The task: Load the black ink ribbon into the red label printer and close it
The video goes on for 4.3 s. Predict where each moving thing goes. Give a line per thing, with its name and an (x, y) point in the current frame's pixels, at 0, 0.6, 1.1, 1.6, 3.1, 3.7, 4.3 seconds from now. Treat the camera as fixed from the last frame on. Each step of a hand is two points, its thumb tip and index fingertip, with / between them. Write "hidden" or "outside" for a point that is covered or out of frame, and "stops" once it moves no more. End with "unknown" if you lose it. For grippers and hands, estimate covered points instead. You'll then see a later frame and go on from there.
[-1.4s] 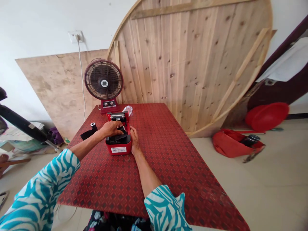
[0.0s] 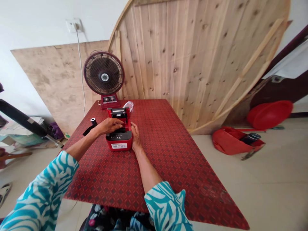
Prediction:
left hand: (121, 127)/(124, 126) (119, 130)/(122, 130) (118, 135)/(122, 135) (120, 140)/(122, 136) (114, 126)/(114, 122) (115, 128)/(117, 124) (119, 134)/(122, 132)
right hand: (132, 126)/(130, 123) (132, 126)/(130, 123) (134, 116)/(132, 115) (132, 116)/(129, 119) (133, 120)/(131, 117) (134, 113)/(130, 113) (133, 113)/(130, 113)

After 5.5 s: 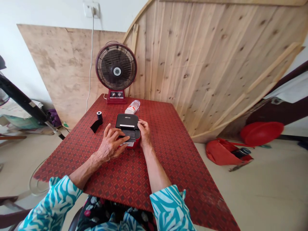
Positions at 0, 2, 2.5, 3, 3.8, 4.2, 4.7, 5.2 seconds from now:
black ink ribbon roll: (128, 135) (126, 127) (126, 124) (128, 124) (118, 116) (109, 116) (103, 116) (107, 108)
left hand: (125, 145)/(130, 139) (116, 130)/(118, 122) (121, 123)/(122, 121) (126, 127)/(130, 124) (112, 115)/(114, 112) (104, 116)/(105, 110) (102, 114)/(101, 112) (105, 106)/(104, 104)

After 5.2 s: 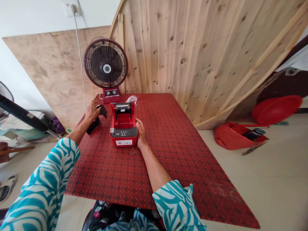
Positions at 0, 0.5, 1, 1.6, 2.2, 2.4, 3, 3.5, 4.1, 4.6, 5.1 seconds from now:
black ink ribbon roll: (101, 110) (107, 121) (107, 123) (104, 122) stops
black ink ribbon roll: (94, 125) (94, 125) (94, 125) (94, 120) (108, 122) (124, 123) (123, 126) (125, 131) (126, 129) (124, 130) (123, 131)
left hand: (101, 108)/(99, 106) (107, 119)/(105, 117) (105, 121)/(105, 116) (98, 120)/(97, 112) (106, 122)/(108, 112) (121, 123)/(123, 117) (122, 125)/(126, 125) (123, 135)/(126, 127) (124, 134)/(125, 133) (122, 141)/(126, 139) (125, 143)/(127, 140)
right hand: (137, 123)/(135, 119) (137, 123)/(134, 119) (137, 123)/(134, 119) (137, 122)/(135, 119) (137, 122)/(134, 118) (136, 122)/(133, 118) (136, 121)/(133, 118) (136, 122)/(134, 118) (136, 122)/(134, 118) (138, 122)/(135, 119) (140, 107)/(133, 110)

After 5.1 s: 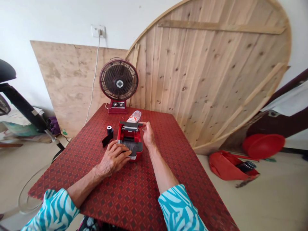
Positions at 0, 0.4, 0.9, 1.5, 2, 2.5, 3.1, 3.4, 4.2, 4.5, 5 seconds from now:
black ink ribbon roll: (128, 143) (128, 146) (128, 146) (128, 146) (128, 146) (128, 146) (130, 135) (131, 134) (97, 124) (98, 132) (102, 139)
left hand: (129, 157)/(132, 153) (118, 139)/(120, 134) (120, 136)/(120, 132) (119, 140)/(121, 132) (119, 142)/(122, 132) (119, 142)/(121, 132) (128, 137)/(132, 136) (129, 137)/(131, 133) (99, 125)/(97, 119) (100, 132)/(99, 127) (107, 130)/(108, 126)
right hand: (147, 123)/(139, 124) (141, 136)/(140, 133) (141, 137)/(141, 131) (143, 140)/(140, 135) (143, 140)/(140, 135) (142, 140)/(140, 135) (141, 138)/(138, 134) stops

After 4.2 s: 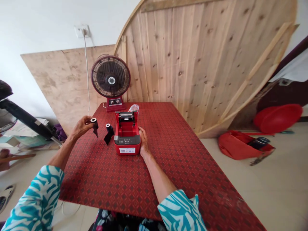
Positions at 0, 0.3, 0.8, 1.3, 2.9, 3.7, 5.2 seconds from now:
black ink ribbon roll: (109, 131) (109, 131) (110, 129) (99, 129) hidden (123, 159) (110, 152)
black ink ribbon roll: (94, 124) (98, 132) stops
left hand: (97, 125)/(95, 120) (100, 131)/(99, 127) (107, 129)/(107, 125) (101, 124)/(106, 122) unknown

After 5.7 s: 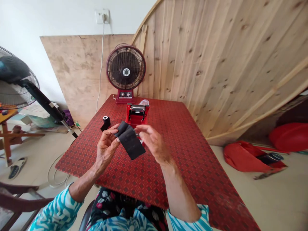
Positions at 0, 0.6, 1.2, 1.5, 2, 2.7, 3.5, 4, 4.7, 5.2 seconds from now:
red label printer: (137, 118) (137, 118) (137, 118) (137, 118) (137, 118) (137, 118) (137, 118) (137, 118) (136, 128) (136, 129)
black ink ribbon roll: (127, 135) (126, 142) (133, 152) (135, 151) (132, 145) (133, 127) (135, 127) (137, 131) stops
left hand: (120, 139)/(116, 134) (117, 139)/(119, 132) (125, 162)/(127, 151) (129, 163)/(130, 155) (131, 153)/(130, 148) (134, 124)/(133, 122) (135, 123)/(133, 121) (132, 137)/(134, 137) (128, 139)/(134, 139) (123, 125)/(124, 119)
right hand: (141, 132)/(136, 129) (136, 145)/(133, 134) (138, 138)/(139, 124) (136, 138)/(135, 123) (140, 130)/(139, 119) (154, 131)/(153, 126) (152, 133)/(151, 128) (151, 133)/(151, 129) (153, 110)/(147, 112) (147, 124)/(148, 120)

